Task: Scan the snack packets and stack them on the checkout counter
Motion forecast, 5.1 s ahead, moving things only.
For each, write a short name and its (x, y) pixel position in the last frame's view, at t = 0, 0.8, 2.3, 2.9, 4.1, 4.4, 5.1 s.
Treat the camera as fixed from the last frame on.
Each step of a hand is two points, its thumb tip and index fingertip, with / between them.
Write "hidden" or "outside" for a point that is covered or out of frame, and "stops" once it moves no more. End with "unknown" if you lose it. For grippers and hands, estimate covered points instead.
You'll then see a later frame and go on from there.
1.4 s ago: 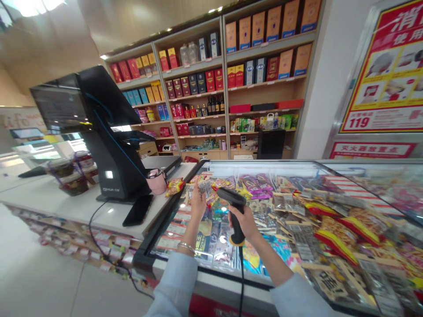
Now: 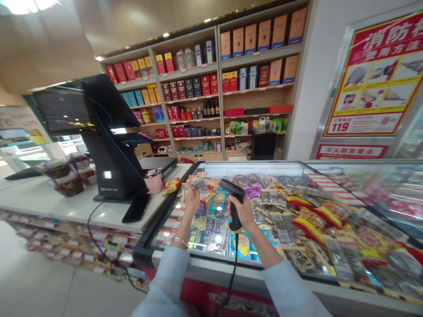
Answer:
black barcode scanner: (234, 199) (412, 241) (324, 213) (213, 203) (207, 208) stops
clear tan-edged snack packet: (198, 185) (276, 199) hidden hidden hidden hidden hidden
left hand: (199, 189)/(190, 176) (279, 202)/(275, 190) (240, 194)/(239, 187) (181, 196)/(182, 191) (191, 200)/(188, 193) (187, 196)/(186, 196) (184, 194)/(183, 186)
right hand: (229, 195)/(229, 202) (405, 230)/(393, 235) (315, 209)/(316, 209) (207, 199)/(209, 203) (202, 204)/(204, 209) stops

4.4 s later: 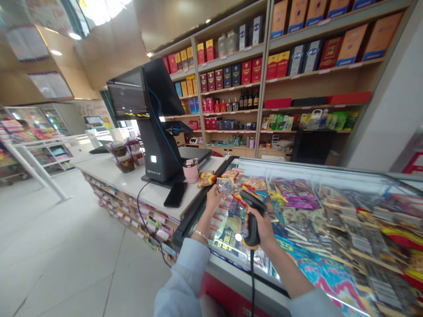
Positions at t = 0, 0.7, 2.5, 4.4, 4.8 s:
black barcode scanner: (253, 213) (254, 212) outside (330, 222) (264, 205)
clear tan-edged snack packet: (225, 187) (224, 185) (368, 233) hidden hidden
left hand: (224, 192)/(222, 191) (221, 189)/(220, 181) (384, 244)/(366, 224) (233, 193)/(233, 183) (219, 187)/(218, 180)
right hand: (247, 206)/(248, 213) (249, 206)/(249, 214) outside (324, 215)/(323, 220) (259, 199)/(259, 205)

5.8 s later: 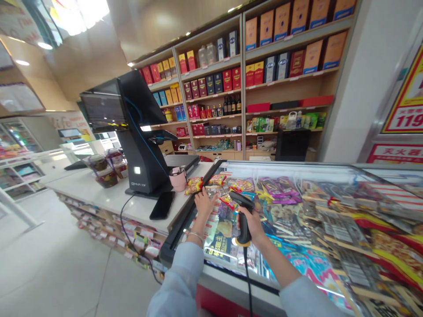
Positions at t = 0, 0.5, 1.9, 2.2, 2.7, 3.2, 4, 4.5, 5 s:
black barcode scanner: (243, 213) (242, 212) (242, 213) (243, 210) (289, 224) (369, 253) outside outside outside
clear tan-edged snack packet: (212, 192) (208, 186) (207, 183) (206, 182) (252, 193) (345, 221) (345, 217) (352, 221) (342, 221)
left hand: (216, 195)/(203, 188) (211, 196)/(210, 185) (210, 192)/(207, 179) (210, 192)/(207, 179) (254, 202)/(250, 185) (349, 230)/(331, 204) (353, 232)/(340, 209) (356, 230)/(333, 203) (300, 209)/(291, 191)
right hand: (238, 206)/(239, 212) (237, 206)/(239, 213) (236, 208)/(237, 215) (238, 206)/(239, 213) (284, 217)/(280, 222) unknown

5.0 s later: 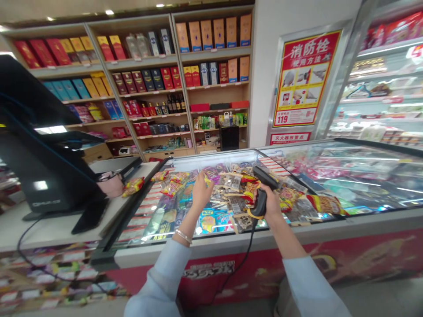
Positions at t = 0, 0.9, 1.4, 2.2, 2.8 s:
black barcode scanner: (263, 188) (183, 194) (188, 194) (191, 196) (186, 195)
red and yellow snack bag: (171, 188) (171, 188) (172, 189) (174, 188) (153, 184)
left hand: (211, 182)/(206, 171) (156, 195)/(151, 187) (170, 191)/(167, 184) (173, 198)/(169, 185) (147, 187)/(155, 187)
right hand: (259, 184)/(260, 188) (179, 191)/(181, 195) (184, 190)/(185, 194) (188, 191)/(188, 195) (183, 192)/(184, 197)

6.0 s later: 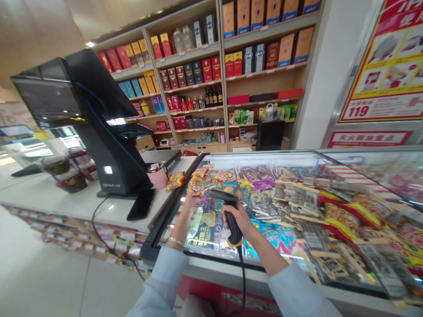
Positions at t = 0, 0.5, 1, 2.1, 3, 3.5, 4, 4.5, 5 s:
black barcode scanner: (229, 210) (229, 210) (300, 219) outside outside outside outside outside outside
red and yellow snack bag: hidden hidden (244, 187) (323, 200) (325, 200) (327, 201) (328, 203) (326, 199) (328, 200)
right hand: (223, 205)/(224, 211) (223, 205)/(224, 210) (294, 213)/(292, 219) outside (422, 238)/(420, 247) unknown

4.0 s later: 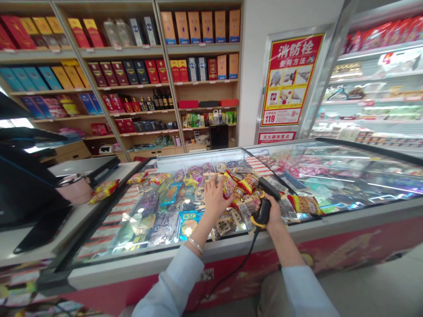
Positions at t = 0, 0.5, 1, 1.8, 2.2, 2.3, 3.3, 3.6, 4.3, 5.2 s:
black barcode scanner: (267, 199) (268, 197) (266, 193) (171, 189) (165, 195) (167, 195) (165, 197) (164, 197) (160, 199) (159, 200)
clear tan-edged snack packet: hidden hidden hidden hidden (134, 193) (134, 193) (137, 194) (141, 188) (135, 180) (135, 179)
left hand: (230, 194)/(224, 176) (230, 188)/(224, 174) (220, 181)/(216, 172) (123, 196)/(124, 190) (137, 195)/(133, 189) (140, 194)/(136, 187) (145, 196)/(132, 197) (143, 195)/(139, 194) (132, 183)/(133, 182) (131, 184)/(132, 182)
right hand: (264, 193)/(263, 199) (265, 191)/(265, 197) (263, 186)/(262, 192) (166, 185)/(169, 189) (161, 191)/(162, 195) (163, 192)/(164, 196) (161, 193)/(162, 197) (159, 194)/(161, 197) (155, 195)/(157, 199) (154, 196)/(156, 200)

